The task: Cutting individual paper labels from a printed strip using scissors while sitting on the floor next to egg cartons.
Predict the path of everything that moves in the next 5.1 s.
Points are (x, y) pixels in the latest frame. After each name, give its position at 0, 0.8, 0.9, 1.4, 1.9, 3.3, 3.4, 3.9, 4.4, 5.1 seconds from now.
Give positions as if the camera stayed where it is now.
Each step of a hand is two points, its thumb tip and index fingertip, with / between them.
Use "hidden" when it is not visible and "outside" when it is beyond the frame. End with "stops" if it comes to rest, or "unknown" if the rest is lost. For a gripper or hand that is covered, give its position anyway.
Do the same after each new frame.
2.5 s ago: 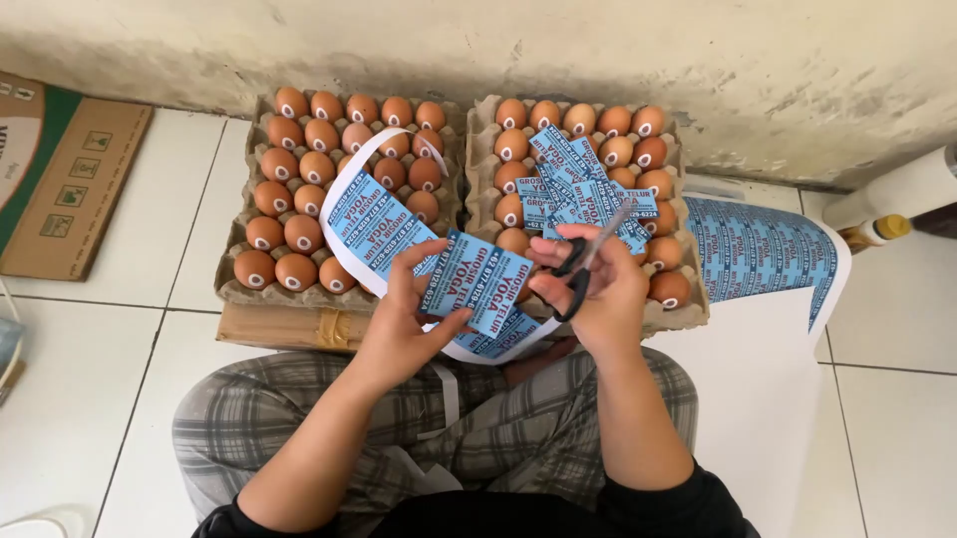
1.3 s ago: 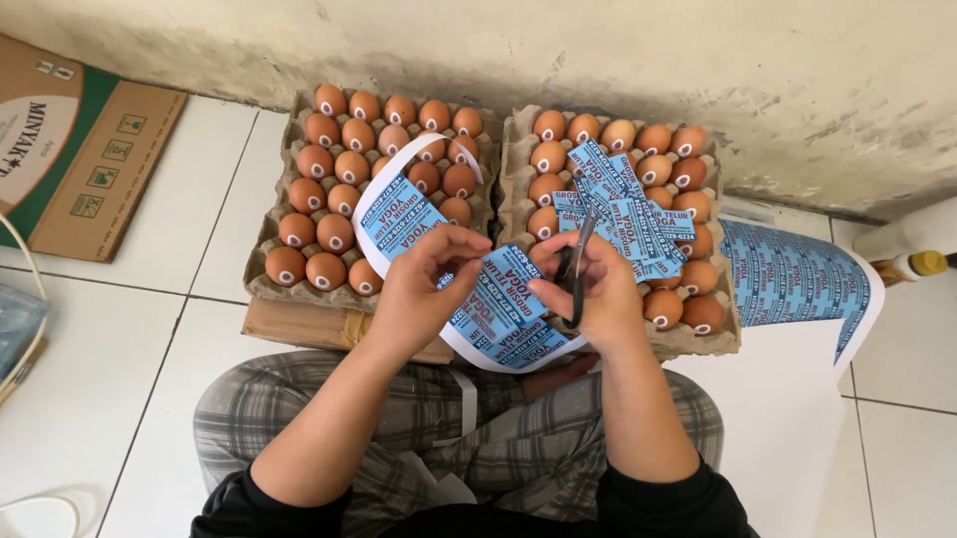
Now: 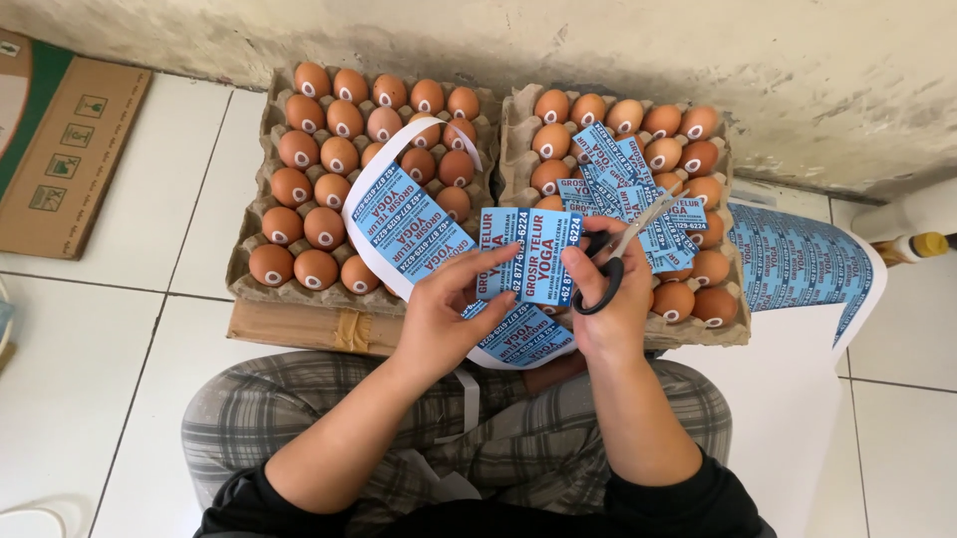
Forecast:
black-handled scissors: (615, 256) (543, 336) (539, 342) (541, 342) (540, 340) (535, 337) (535, 337) stops
short blue label piece: (529, 256) (512, 207) (519, 217) (536, 246) (534, 246) (531, 243) (531, 244) (539, 254) (537, 253) (543, 262)
left hand: (514, 299)/(512, 250) (515, 264)/(492, 210) (520, 276)/(501, 221) (524, 299)/(515, 240) (523, 299)/(517, 240) (531, 295)/(520, 241) (531, 295)/(520, 241) (528, 308)/(523, 252) (530, 308)/(526, 253) (533, 314)/(533, 260)
right hand: (559, 249)/(587, 222) (510, 369)/(525, 305) (504, 373)/(518, 307) (508, 375)/(522, 315) (508, 373)/(521, 318) (505, 364)/(524, 332) stops

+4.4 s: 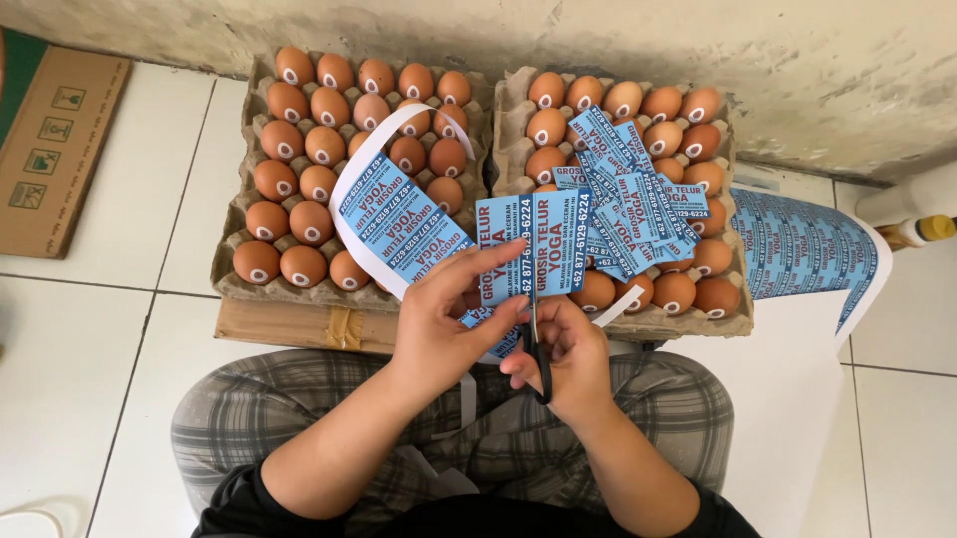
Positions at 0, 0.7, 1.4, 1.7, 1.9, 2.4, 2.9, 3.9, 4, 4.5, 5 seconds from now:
black-handled scissors: (535, 329) (540, 329) (544, 330) (532, 340) (518, 344) stops
short blue label piece: (532, 245) (539, 254) (546, 264) (529, 267) (505, 274) (500, 277) (498, 278) (499, 293) (499, 293) (499, 298) (502, 301)
left hand: (526, 303)/(521, 245) (529, 308)/(528, 252) (531, 322)/(532, 274) (507, 289)/(475, 246) (497, 282)/(512, 246) (486, 285)/(507, 248) (487, 289)/(509, 249) (486, 306)/(509, 257) (488, 305)/(511, 256) (490, 310)/(513, 262) (494, 318)/(518, 270)
right hand: (503, 365)/(524, 324) (505, 363)/(526, 322) (511, 362)/(533, 322) (499, 363)/(527, 325) (491, 369)/(517, 329) (488, 377)/(511, 337) stops

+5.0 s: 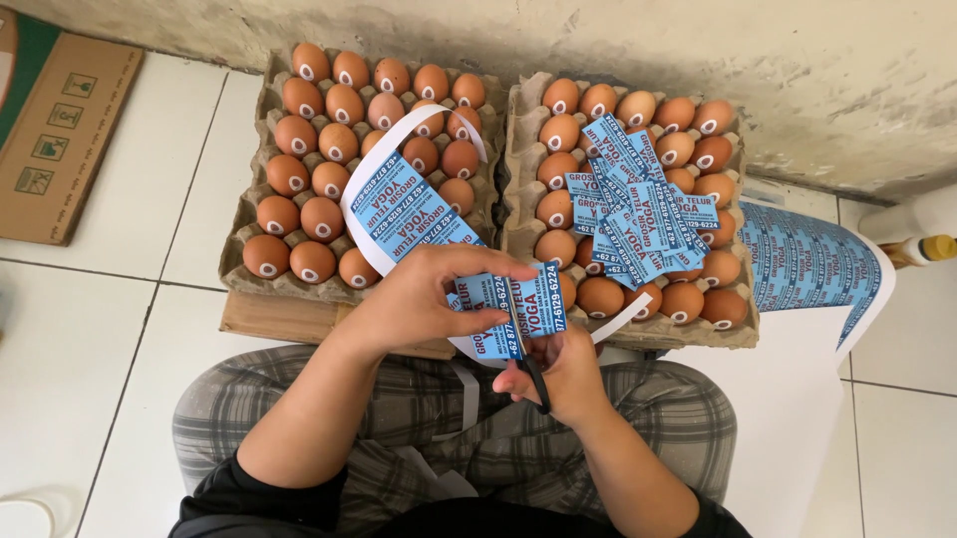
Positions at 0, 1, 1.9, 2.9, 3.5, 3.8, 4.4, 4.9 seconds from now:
black-handled scissors: (522, 350) (519, 346) (632, 292) (715, 195) (576, 266) (575, 277) (597, 279) (627, 254)
long strip of blue labels: (407, 217) (407, 217) (407, 217) (407, 217) (407, 217) (455, 297) (474, 227) (508, 302)
single blue label: hidden hidden (554, 291) (639, 195) hidden hidden hidden hidden
left hand: (502, 323)/(528, 275) (502, 326)/(525, 278) (519, 303)/(533, 227) (471, 287)/(456, 237) (460, 377)/(440, 342) (469, 348)/(455, 319) (437, 266)/(402, 211) (441, 329)/(442, 248)
right hand: (492, 382)/(515, 345) (491, 375)/(511, 343) (577, 293)/(612, 267) (671, 199)/(716, 187) (550, 287)/(576, 249) (538, 287)/(562, 257) (552, 321)/(562, 270) (644, 258)/(593, 214)

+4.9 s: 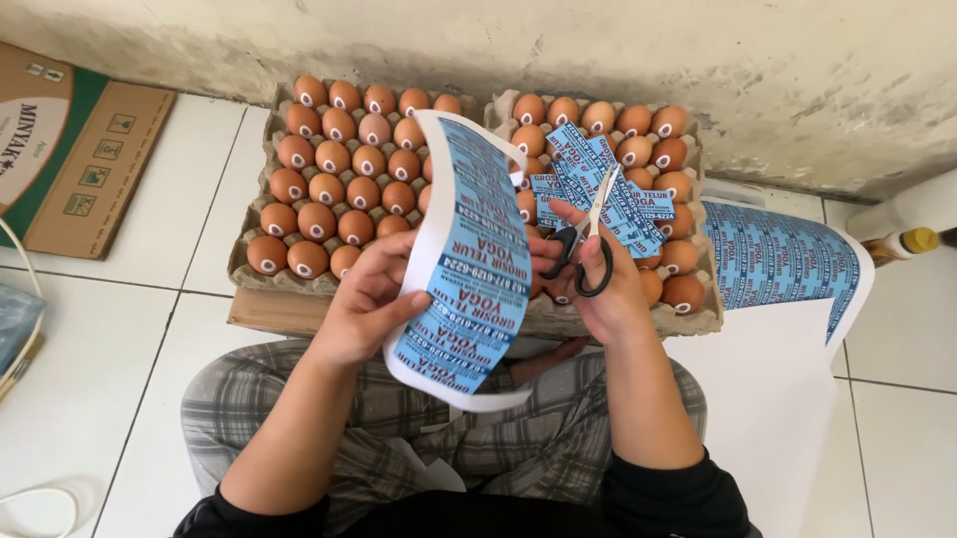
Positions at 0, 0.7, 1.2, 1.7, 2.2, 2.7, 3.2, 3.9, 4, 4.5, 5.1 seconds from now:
black-handled scissors: (589, 236) (665, 249) (682, 247) (614, 255) (652, 241) (642, 230) (596, 261) (498, 326) (494, 326) (511, 319) (520, 312)
long strip of blue labels: (471, 262) (462, 267) (399, 245) (483, 311) (449, 241) (500, 201) (472, 225) (403, 211) (396, 206) (402, 210) (413, 218)
left hand: (423, 297)/(422, 228) (363, 313)/(391, 256) (305, 276)/(351, 230) (303, 332)/(440, 329) (315, 227)/(352, 190) (507, 325)/(516, 301) (500, 288)/(499, 273) (448, 240)/(448, 231) (441, 234)/(444, 231) (450, 241)/(448, 235) (464, 256)/(463, 246)
right hand: (599, 234)/(561, 206) (624, 231)/(693, 190) (657, 238)/(672, 209) (564, 295)/(594, 200) (614, 242)/(636, 208) (600, 221)/(623, 214) (550, 266)/(568, 240) (480, 358)/(493, 318) (473, 353)/(490, 320) (486, 338)/(504, 308) (494, 332)/(511, 299)

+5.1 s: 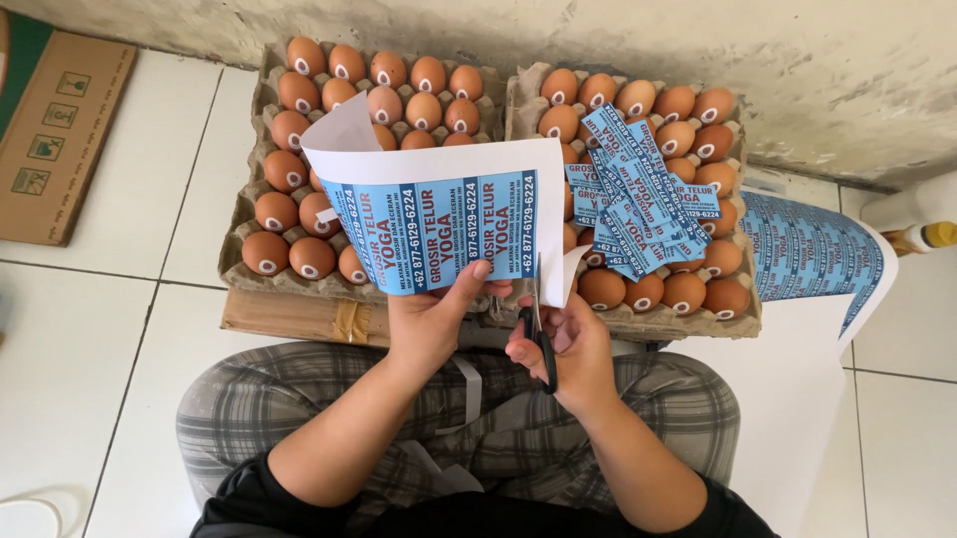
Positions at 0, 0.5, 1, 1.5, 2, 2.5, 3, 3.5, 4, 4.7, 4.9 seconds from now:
long strip of blue labels: (419, 221) (416, 221) (412, 219) (410, 219) (399, 232) (415, 244) (418, 248) (420, 247) (425, 252) stops
left hand: (479, 264)/(477, 250) (479, 261)/(481, 250) (477, 257)/(481, 251) (476, 260)/(479, 252) (494, 272)/(483, 256) (507, 286)/(494, 275) (519, 293)/(507, 280) (523, 292)/(509, 277) (521, 300)/(513, 286) (528, 308)/(518, 289) (534, 312)/(523, 290)
right hand: (508, 344)/(525, 303) (507, 343)/(526, 304) (506, 337)/(525, 307) (501, 341)/(523, 312) (489, 350)/(515, 315) (488, 354)/(519, 314) (493, 357)/(524, 312) (493, 354)/(526, 314) (501, 353)/(531, 317) (504, 347)/(535, 307) (508, 347)/(539, 305)

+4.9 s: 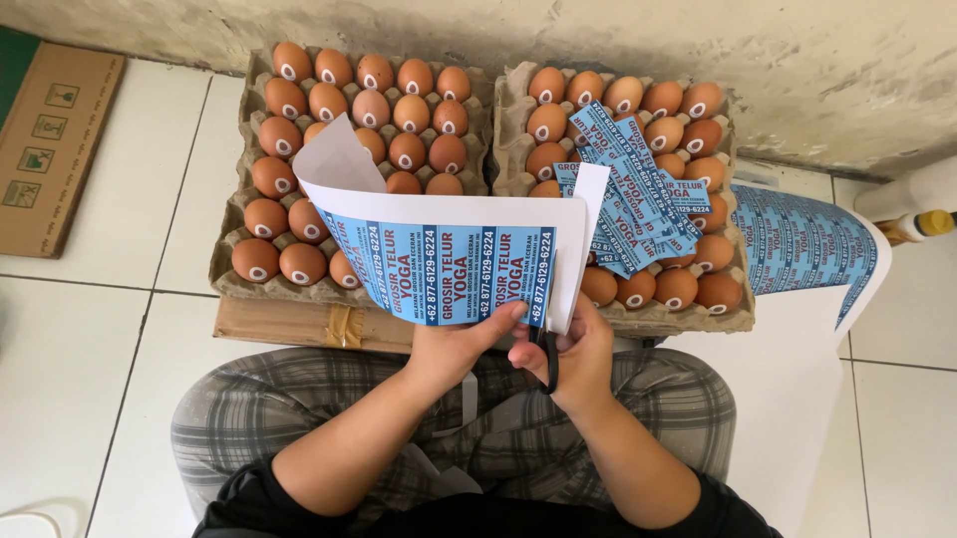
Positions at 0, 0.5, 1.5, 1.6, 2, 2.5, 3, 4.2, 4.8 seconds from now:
black-handled scissors: (544, 332) (548, 331) (555, 336) (556, 336) (561, 337) (566, 337) (564, 335) (580, 300) (621, 287)
long strip of blue labels: (422, 260) (424, 262) (427, 267) (428, 267) (434, 270) (437, 271) (437, 272) (434, 225) (421, 222)
left hand: (528, 313)/(516, 291) (529, 315)/(519, 295) (522, 310)/(517, 290) (522, 309)/(516, 291) (531, 318)/(523, 301) (537, 327)/(527, 312) (535, 327)/(527, 315) (424, 252)/(400, 232) (444, 256)/(432, 244)
right hand: (502, 348)/(533, 305) (508, 344)/(539, 309) (512, 341)/(546, 305) (512, 345)/(545, 303) (517, 339)/(550, 303) (520, 340)/(554, 306) (522, 336)/(554, 309) (549, 340)/(586, 237) (571, 302)/(600, 244)

